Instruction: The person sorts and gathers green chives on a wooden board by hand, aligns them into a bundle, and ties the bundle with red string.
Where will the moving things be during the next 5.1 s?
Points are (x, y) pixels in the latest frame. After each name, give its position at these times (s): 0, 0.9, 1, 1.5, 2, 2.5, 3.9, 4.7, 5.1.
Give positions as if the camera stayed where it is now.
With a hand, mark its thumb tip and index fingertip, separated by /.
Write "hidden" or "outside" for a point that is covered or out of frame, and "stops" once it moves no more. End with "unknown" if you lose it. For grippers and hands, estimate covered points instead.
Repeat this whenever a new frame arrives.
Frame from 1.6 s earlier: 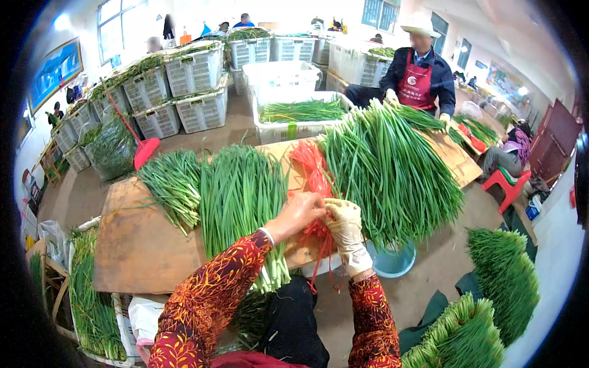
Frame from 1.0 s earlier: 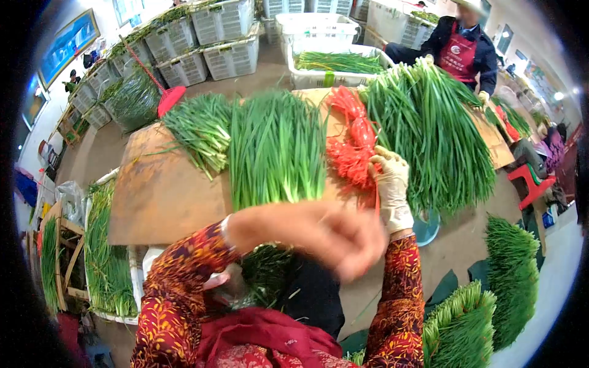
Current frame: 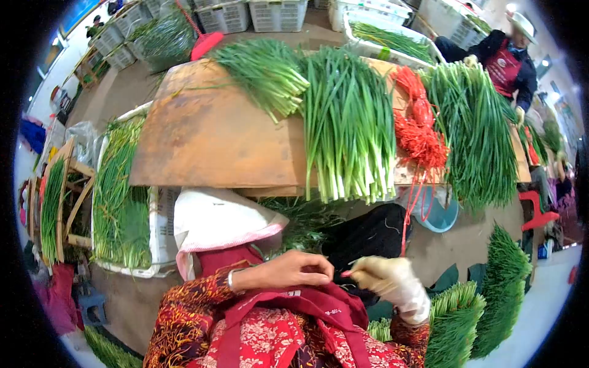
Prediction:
large bunch of green chives: (348, 125) (348, 125) (348, 125) (348, 125) (348, 125) (348, 125) (344, 138) (339, 156) (339, 156)
single red tying string: (348, 273) (399, 209) (399, 208) (410, 211) (522, 177) (378, 224) hidden (392, 226) hidden
single chive stalk: hidden hidden hidden (438, 162) (501, 91) hidden hidden hidden hidden
left hand: (327, 279)/(327, 278) (351, 134)/(353, 110) (354, 140)/(356, 116) (331, 147)/(334, 127) (312, 147)/(315, 127) (296, 158)/(299, 138) (318, 159)/(307, 141) (264, 178)/(275, 168) (301, 216)/(306, 209)
right hand: (357, 274)/(358, 269) (398, 153)/(398, 160) (394, 152)/(394, 160) (449, 176)/(444, 178) (541, 88)/(532, 74) (378, 155)/(376, 157) (373, 158)/(376, 162) (393, 187)/(388, 201) (354, 214)/(349, 207)

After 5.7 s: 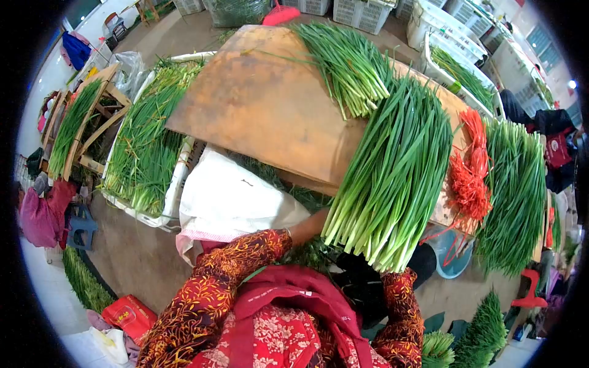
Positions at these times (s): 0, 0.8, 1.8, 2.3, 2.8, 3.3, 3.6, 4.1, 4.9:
left hand: (344, 221)/(349, 216) (333, 226)/(336, 230) (333, 221)/(337, 212) (339, 220)/(343, 213) (336, 221)/(338, 214) (341, 225)/(343, 218) (332, 209)/(338, 209) (318, 178)/(326, 182) (398, 173)/(381, 163)
right hand: (379, 235)/(381, 224) (375, 237)/(383, 225) (378, 240)/(387, 226) (373, 241)/(382, 227) (369, 237)/(379, 223) (372, 233)/(381, 219) (380, 231)/(385, 214) (423, 235)/(422, 237) (445, 190)/(440, 200)

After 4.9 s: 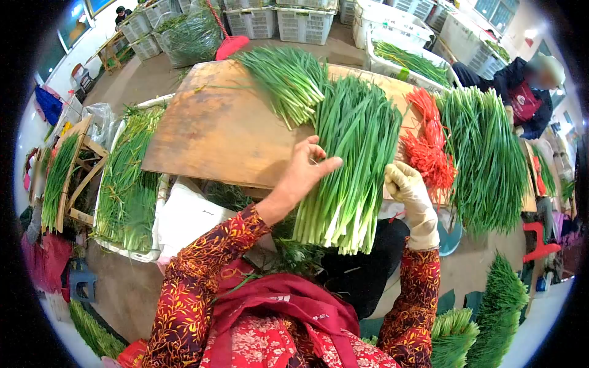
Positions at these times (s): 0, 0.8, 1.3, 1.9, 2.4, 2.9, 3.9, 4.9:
large bunch of green chives: (350, 164) (320, 137) (327, 138) (320, 137) (331, 143) (324, 153) (310, 165) (310, 166)
single red tying string: hidden hidden hidden hidden (279, 121) (272, 133) (279, 151) (278, 149)
left hand: (336, 162)/(321, 158) (308, 184)/(291, 127) (307, 180)/(291, 123) (302, 175)/(291, 128) (297, 169)/(290, 131) (295, 169)/(289, 153) (270, 145)/(269, 141) (272, 148)/(273, 136)
right hand: (389, 166)/(387, 177) (301, 142)/(303, 157) (287, 145)/(288, 155) (301, 175)/(303, 161) (282, 138)/(291, 138) (273, 141)/(283, 139) (277, 150)/(284, 152) (277, 149)/(282, 150)

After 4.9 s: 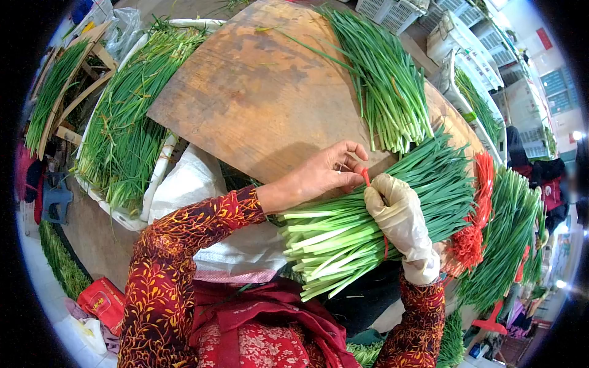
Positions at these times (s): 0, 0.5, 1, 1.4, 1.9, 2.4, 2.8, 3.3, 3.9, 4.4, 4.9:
single red tying string: (371, 188) (370, 186) (370, 185) (370, 185) (369, 183) (369, 182) (369, 182) (368, 181) (376, 181) (385, 236) (386, 240)
left hand: (361, 180)/(365, 161) (361, 179)/(367, 173) (360, 177)/(363, 169) (361, 178)/(365, 171) (360, 180)/(366, 172) (359, 180)/(365, 172) (360, 180)/(365, 172) (362, 181)/(367, 171) (359, 175)/(360, 171) (368, 182)/(371, 175) (366, 180)/(369, 175)
right hand: (372, 191)/(377, 196) (371, 192)/(378, 198) (373, 195)/(379, 201) (373, 195)/(378, 199) (374, 191)/(378, 197) (372, 193)/(377, 197) (370, 193)/(377, 197) (369, 192)/(376, 196) (375, 187)/(379, 192) (377, 179)/(378, 179) (379, 191)/(378, 189)

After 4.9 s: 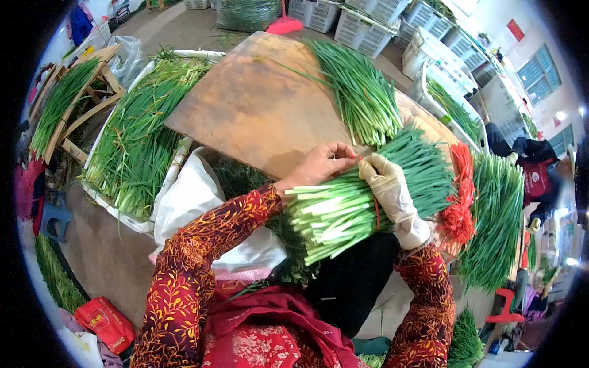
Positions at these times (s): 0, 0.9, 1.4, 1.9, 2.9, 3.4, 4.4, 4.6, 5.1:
single red tying string: (376, 210) (404, 260) (406, 261) (405, 262) (403, 262) (403, 263) (400, 264) (397, 267) (371, 276)
left hand: (352, 164)/(353, 160) (349, 163)/(347, 161) (347, 162)/(343, 157) (347, 163)/(344, 158) (349, 159)/(349, 159) (349, 160)/(349, 162) (351, 163)/(350, 158) (361, 160)/(362, 166) (381, 176)/(372, 181)
right hand: (362, 165)/(362, 167) (354, 161)/(358, 159) (353, 161)/(356, 155) (356, 162)/(359, 161) (353, 160)/(355, 159) (355, 161)/(357, 158) (358, 161)/(359, 160) (362, 161)/(364, 160) (405, 268)/(402, 253)

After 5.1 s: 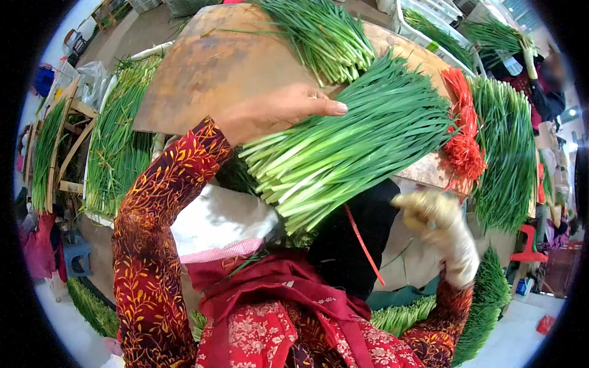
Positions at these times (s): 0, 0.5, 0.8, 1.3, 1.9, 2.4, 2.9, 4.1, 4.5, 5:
large bunch of green chives: (352, 143) (354, 137) (359, 133) (354, 132) (343, 134) (334, 132) (330, 134) (340, 129) (336, 128) (345, 114)
single red tying string: (361, 239) (383, 218) (377, 188) (341, 90) (333, 116) (323, 113) (319, 112) (351, 159) (351, 156) (344, 126)
left hand: (344, 111)/(340, 121) (351, 135)/(330, 112) (351, 149)/(329, 112) (352, 169)/(325, 110) (308, 108)/(318, 105) (312, 113)/(311, 109) (311, 113)/(307, 107) (307, 110)/(311, 102) (305, 107)/(308, 102) (323, 76)/(316, 71)
right hand: (407, 222)/(397, 204) (373, 238)/(368, 219) (392, 187)/(375, 191) (345, 105)/(356, 114) (332, 112)/(342, 118) (326, 117)/(339, 120) (320, 116)/(334, 119) (314, 113)/(325, 119) (314, 113)/(321, 114) (329, 96)/(328, 87)

